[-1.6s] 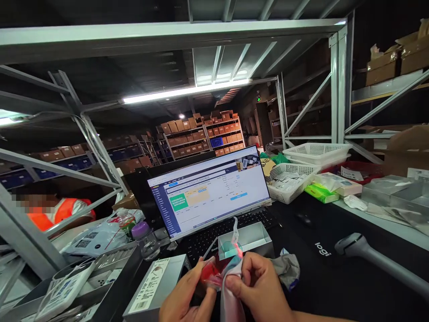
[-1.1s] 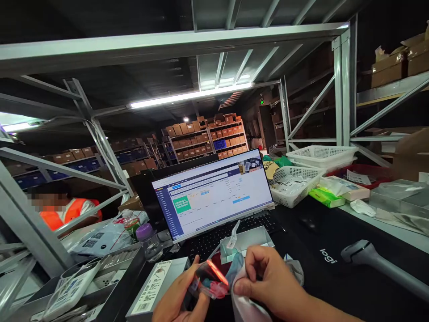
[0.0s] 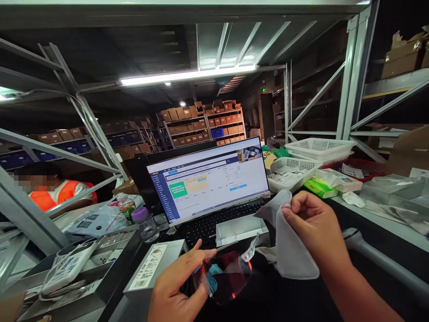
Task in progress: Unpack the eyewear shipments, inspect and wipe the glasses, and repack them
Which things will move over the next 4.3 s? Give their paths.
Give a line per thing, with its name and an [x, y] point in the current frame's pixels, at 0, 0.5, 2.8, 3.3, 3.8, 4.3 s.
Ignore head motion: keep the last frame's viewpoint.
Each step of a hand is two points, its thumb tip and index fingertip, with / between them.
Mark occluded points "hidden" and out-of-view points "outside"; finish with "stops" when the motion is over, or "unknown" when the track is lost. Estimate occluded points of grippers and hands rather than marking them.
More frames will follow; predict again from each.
red mirrored sunglasses: [227, 274] [230, 278] hidden [230, 270] [241, 278] [234, 272]
white cloth pouch: [290, 240] [254, 293] hidden hidden hidden hidden
small blue spray bottle: outside outside hidden [372, 267] outside [327, 319]
left hand: [206, 268]/[215, 255] [213, 268]/[224, 256] unknown
right hand: [277, 209]/[294, 215] [246, 279]/[254, 274] unknown

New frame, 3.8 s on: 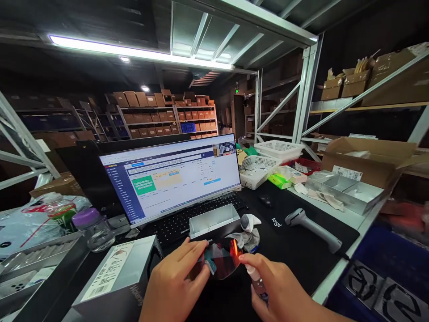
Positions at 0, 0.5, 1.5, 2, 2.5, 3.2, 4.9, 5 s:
red mirrored sunglasses: [220, 257] [213, 253] [211, 245] [208, 246] [245, 260] [257, 262] hidden hidden
small blue spray bottle: [258, 283] [283, 268] [347, 206] [352, 199] [290, 291] [286, 286] [340, 224] [355, 197]
left hand: [199, 258]/[207, 244] [194, 253]/[197, 240] [189, 243]/[195, 231] [188, 246]/[192, 234] [226, 257]/[232, 244] [238, 261]/[244, 249] unknown
right hand: [261, 294]/[239, 262] [273, 276]/[275, 238] [332, 195]/[355, 190] [338, 189]/[360, 186] [290, 290]/[272, 266] [293, 290]/[274, 265] [335, 222]/[348, 202] [344, 200]/[361, 187]

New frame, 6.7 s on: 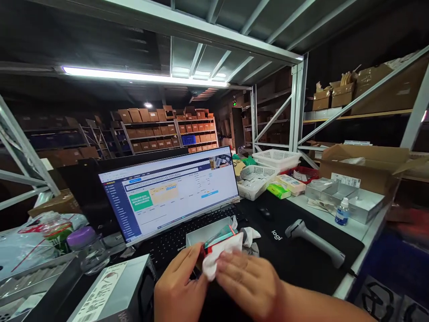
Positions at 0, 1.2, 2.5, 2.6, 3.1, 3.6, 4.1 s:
red mirrored sunglasses: [214, 245] [182, 248] [205, 255] [205, 256] [203, 252] [205, 246] [194, 258]
small white wipe: [220, 256] [227, 206] [221, 243] [222, 240] [221, 234] [234, 211] [223, 241]
left hand: [205, 258]/[204, 247] [171, 251]/[170, 247] [186, 258]/[190, 251] [186, 259]/[189, 251] [188, 257]/[190, 249] [179, 255]/[181, 247] [169, 261]/[170, 251]
right hand: [233, 282]/[217, 274] [232, 218]/[226, 215] [229, 252]/[221, 238] [231, 249]/[222, 236] [217, 247]/[216, 238] [230, 215]/[236, 216] [224, 267]/[222, 240]

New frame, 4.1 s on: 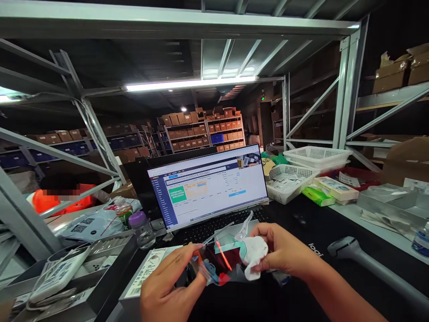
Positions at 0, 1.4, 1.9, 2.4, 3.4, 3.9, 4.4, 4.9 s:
red mirrored sunglasses: [223, 262] [219, 263] [223, 260] [225, 257] [227, 250] [227, 256] [226, 239] [241, 256]
small white wipe: [253, 255] [301, 203] hidden hidden [406, 223] stops
left hand: [199, 259]/[200, 250] [198, 262]/[209, 249] [202, 261]/[209, 232] [208, 257]/[202, 219] [201, 249]/[207, 247] [201, 256]/[207, 256] [208, 242]/[205, 245] [223, 245]/[226, 246]
right hand: [254, 280]/[251, 247] [300, 207]/[296, 203] unknown

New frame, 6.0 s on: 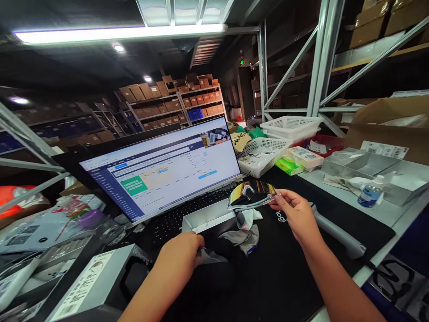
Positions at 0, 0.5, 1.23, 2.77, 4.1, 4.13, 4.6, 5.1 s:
red mirrored sunglasses: [251, 195] [244, 209] [240, 217] hidden hidden hidden hidden outside
white cloth pouch: [210, 257] [214, 263] [181, 259] [149, 310] outside outside outside outside
left hand: [197, 257]/[205, 253] [207, 263]/[206, 271] [177, 266]/[183, 273] outside/[168, 320] outside outside outside outside
right hand: [274, 194]/[270, 193] [265, 203]/[261, 201] [264, 213]/[262, 208] unknown

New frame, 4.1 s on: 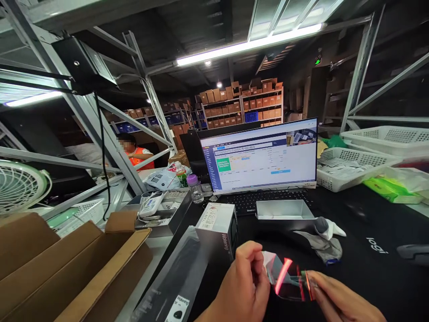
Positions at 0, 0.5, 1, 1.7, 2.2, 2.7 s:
white cloth pouch: [269, 266] [262, 265] [256, 268] [250, 265] [279, 288] [293, 253]
left hand: [256, 271]/[259, 250] [252, 275]/[255, 278] [246, 270]/[245, 268] [259, 283]/[263, 285] [271, 273]/[274, 255] [306, 272]/[329, 266]

